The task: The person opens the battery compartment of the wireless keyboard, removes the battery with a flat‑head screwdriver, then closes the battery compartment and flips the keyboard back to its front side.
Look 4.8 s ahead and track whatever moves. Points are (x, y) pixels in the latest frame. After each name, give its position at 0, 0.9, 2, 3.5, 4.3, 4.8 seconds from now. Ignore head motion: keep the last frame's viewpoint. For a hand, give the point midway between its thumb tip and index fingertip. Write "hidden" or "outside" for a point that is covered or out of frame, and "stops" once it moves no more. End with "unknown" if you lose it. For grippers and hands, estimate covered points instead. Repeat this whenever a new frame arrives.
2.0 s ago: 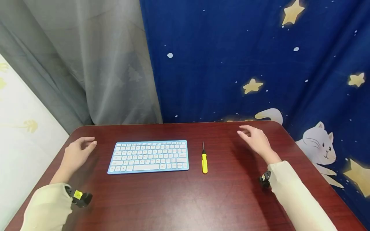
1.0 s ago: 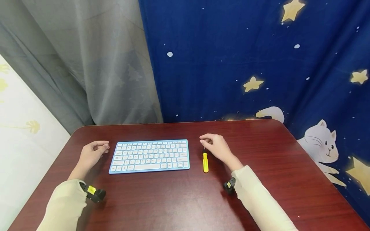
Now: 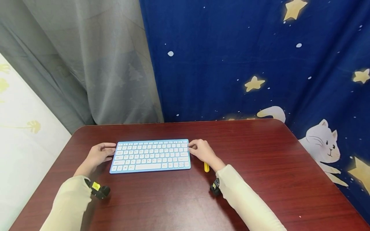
light blue wireless keyboard: (151, 156) (151, 155) (151, 154) (147, 150) (148, 147) (148, 146)
left hand: (111, 147) (112, 149) (110, 147) (105, 137) (103, 134) (101, 136)
right hand: (184, 148) (185, 148) (185, 146) (184, 145) (184, 140) (180, 141)

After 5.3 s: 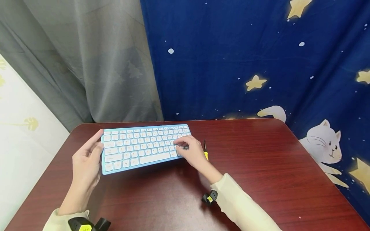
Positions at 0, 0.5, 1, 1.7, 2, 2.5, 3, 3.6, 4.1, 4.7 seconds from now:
light blue wireless keyboard: (150, 147) (150, 149) (148, 149) (149, 145) (149, 142) (146, 136) (145, 131) (147, 128) (153, 130) (157, 127)
left hand: (99, 137) (98, 139) (98, 139) (103, 135) (107, 132) (113, 124) (119, 115) (126, 106) (137, 109) (143, 122)
right hand: (172, 146) (160, 157) (150, 163) (151, 158) (155, 154) (158, 150) (160, 147) (159, 144) (161, 142) (164, 139)

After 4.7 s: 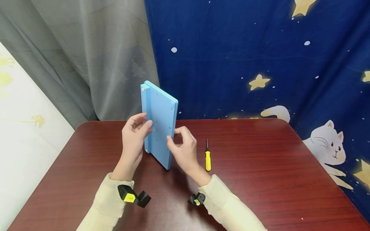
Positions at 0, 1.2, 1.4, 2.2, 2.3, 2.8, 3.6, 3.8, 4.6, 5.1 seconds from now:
light blue wireless keyboard: (160, 124) (167, 122) (169, 121) (176, 118) (176, 118) (176, 118) (169, 126) (166, 127) (160, 136) (157, 142)
left hand: (145, 118) (147, 144) (147, 146) (144, 148) (143, 147) (140, 143) (133, 150) (129, 152) (120, 153) (114, 156)
right hand: (165, 135) (170, 129) (173, 128) (182, 122) (183, 121) (186, 120) (182, 127) (182, 128) (191, 127) (195, 128)

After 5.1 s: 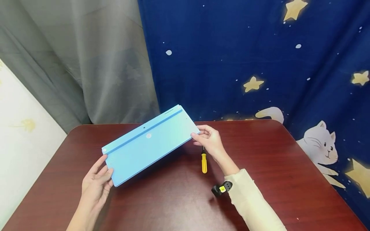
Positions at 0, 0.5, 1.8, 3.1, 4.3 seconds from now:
light blue wireless keyboard: (151, 146) (154, 153) (145, 152) (145, 155) (145, 156)
left hand: (106, 162) (105, 162) (104, 150) (107, 154) (112, 145)
right hand: (190, 131) (191, 132) (180, 144) (177, 150) (177, 151)

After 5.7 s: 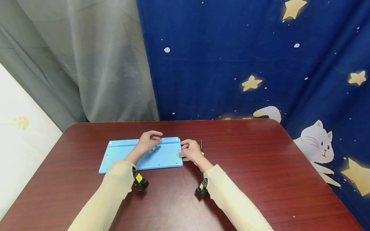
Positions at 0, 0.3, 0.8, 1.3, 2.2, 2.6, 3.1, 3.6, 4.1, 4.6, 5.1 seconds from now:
left hand: (157, 138) (161, 139) (166, 140) (165, 141) (165, 141) (165, 141) (165, 141) (165, 141) (165, 141) (164, 140) (161, 138)

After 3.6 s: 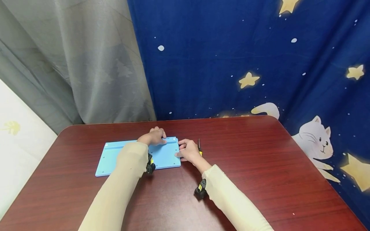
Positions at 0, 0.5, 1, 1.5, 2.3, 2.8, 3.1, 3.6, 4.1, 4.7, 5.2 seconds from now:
left hand: (162, 141) (162, 141) (161, 140) (158, 138) (155, 134) (153, 135) (154, 134) (155, 134) (155, 133) (154, 135) (152, 140)

